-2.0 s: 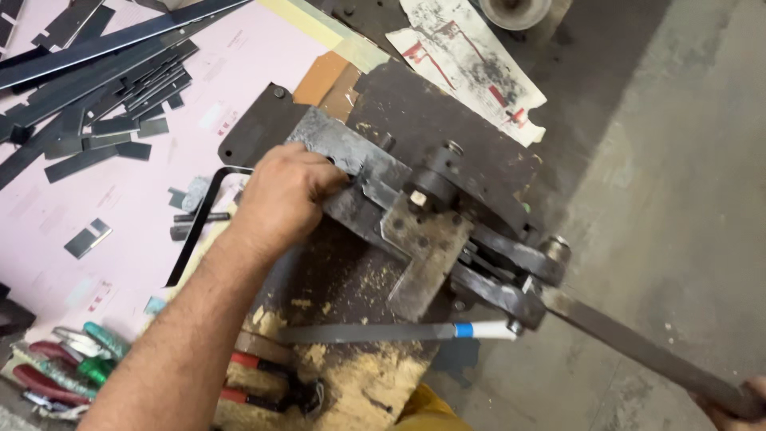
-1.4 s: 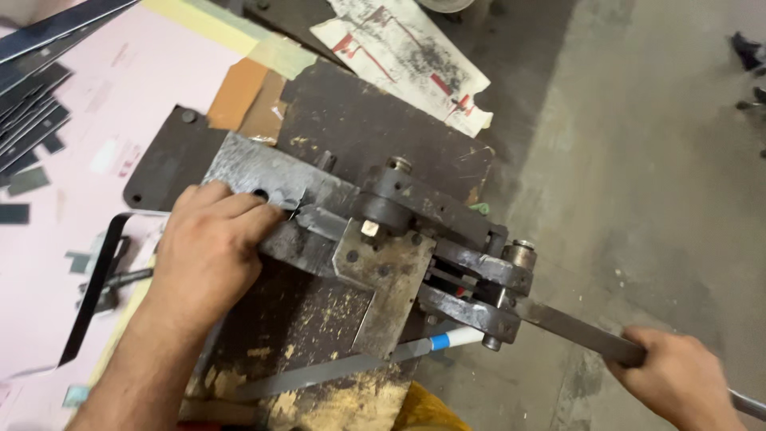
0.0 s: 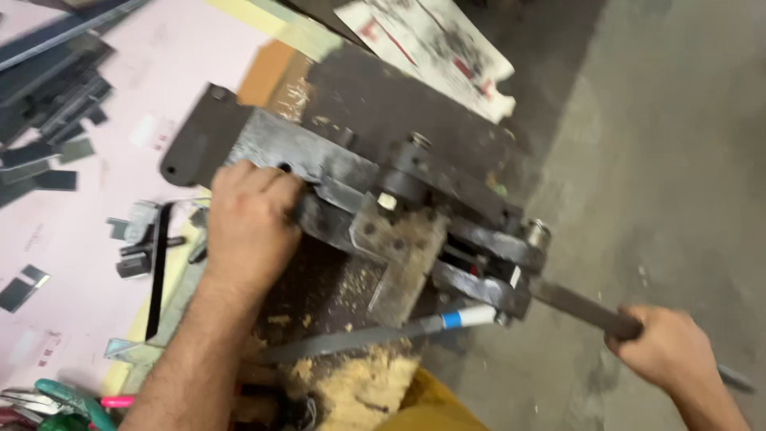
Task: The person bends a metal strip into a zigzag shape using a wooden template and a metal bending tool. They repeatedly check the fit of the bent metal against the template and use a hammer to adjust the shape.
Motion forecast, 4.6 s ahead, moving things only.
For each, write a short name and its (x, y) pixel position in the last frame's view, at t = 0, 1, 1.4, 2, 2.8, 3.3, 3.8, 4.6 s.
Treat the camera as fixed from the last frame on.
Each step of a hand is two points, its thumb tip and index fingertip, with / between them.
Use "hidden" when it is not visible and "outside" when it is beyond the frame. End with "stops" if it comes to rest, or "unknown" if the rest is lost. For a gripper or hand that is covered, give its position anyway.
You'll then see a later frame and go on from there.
bent dark metal strip: (160, 237) outside outside outside outside outside outside outside
long metal lever handle of the bench tool: (608, 320) outside hidden hidden hidden hidden hidden hidden
left hand: (286, 213)/(300, 200) outside outside outside unknown
right hand: (617, 342)/(626, 337) outside outside outside outside outside outside outside

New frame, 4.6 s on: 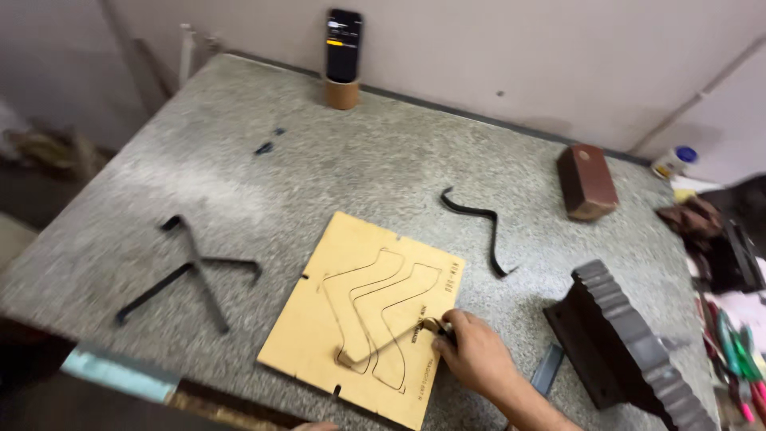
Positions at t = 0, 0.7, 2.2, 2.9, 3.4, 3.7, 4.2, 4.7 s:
bent dark metal strip: (405, 333) (409, 296) (384, 301) (384, 301) (384, 301) (384, 301) hidden hidden
right hand: (438, 345)/(448, 321) (357, 347)/(361, 327) (373, 348)/(376, 322) (319, 362)/(326, 334) (302, 383)/(308, 357) (279, 354)/(285, 334) (131, 369)/(133, 371) outside

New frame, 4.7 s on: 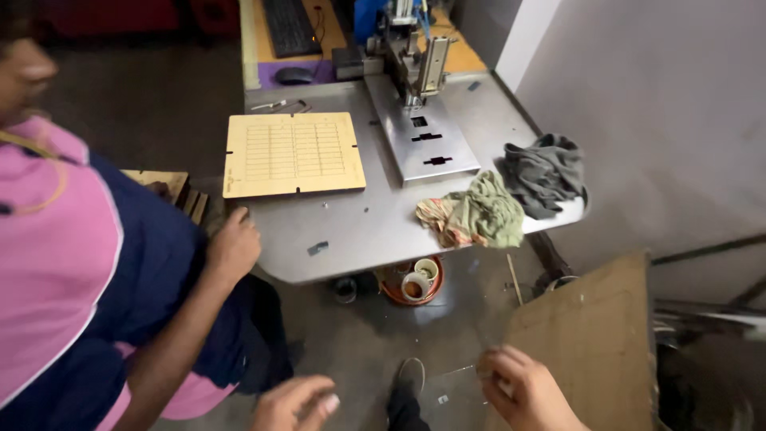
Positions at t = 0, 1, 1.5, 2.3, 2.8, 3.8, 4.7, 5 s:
left hand: (332, 394)/(329, 373) (291, 163)/(282, 142) (287, 158)/(281, 141) (287, 151)/(283, 138) (286, 153)/(283, 145) (293, 170)/(291, 155) (301, 179)/(296, 161) (303, 183)/(298, 165)
right hand: (486, 382)/(485, 370) (391, 230)/(397, 222) (390, 236)/(395, 227) (388, 244)/(393, 236) stops

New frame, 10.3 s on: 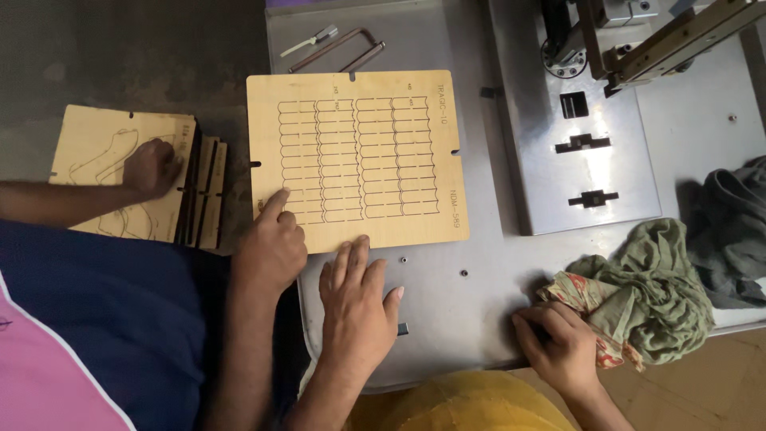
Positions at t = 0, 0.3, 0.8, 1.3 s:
left hand: (399, 292)/(381, 261) (400, 296)/(382, 265) (437, 310)/(425, 277) (459, 335)/(453, 305)
right hand: (520, 319)/(525, 312) (522, 319)/(528, 313) (525, 309)/(533, 307) (504, 401)/(482, 394)

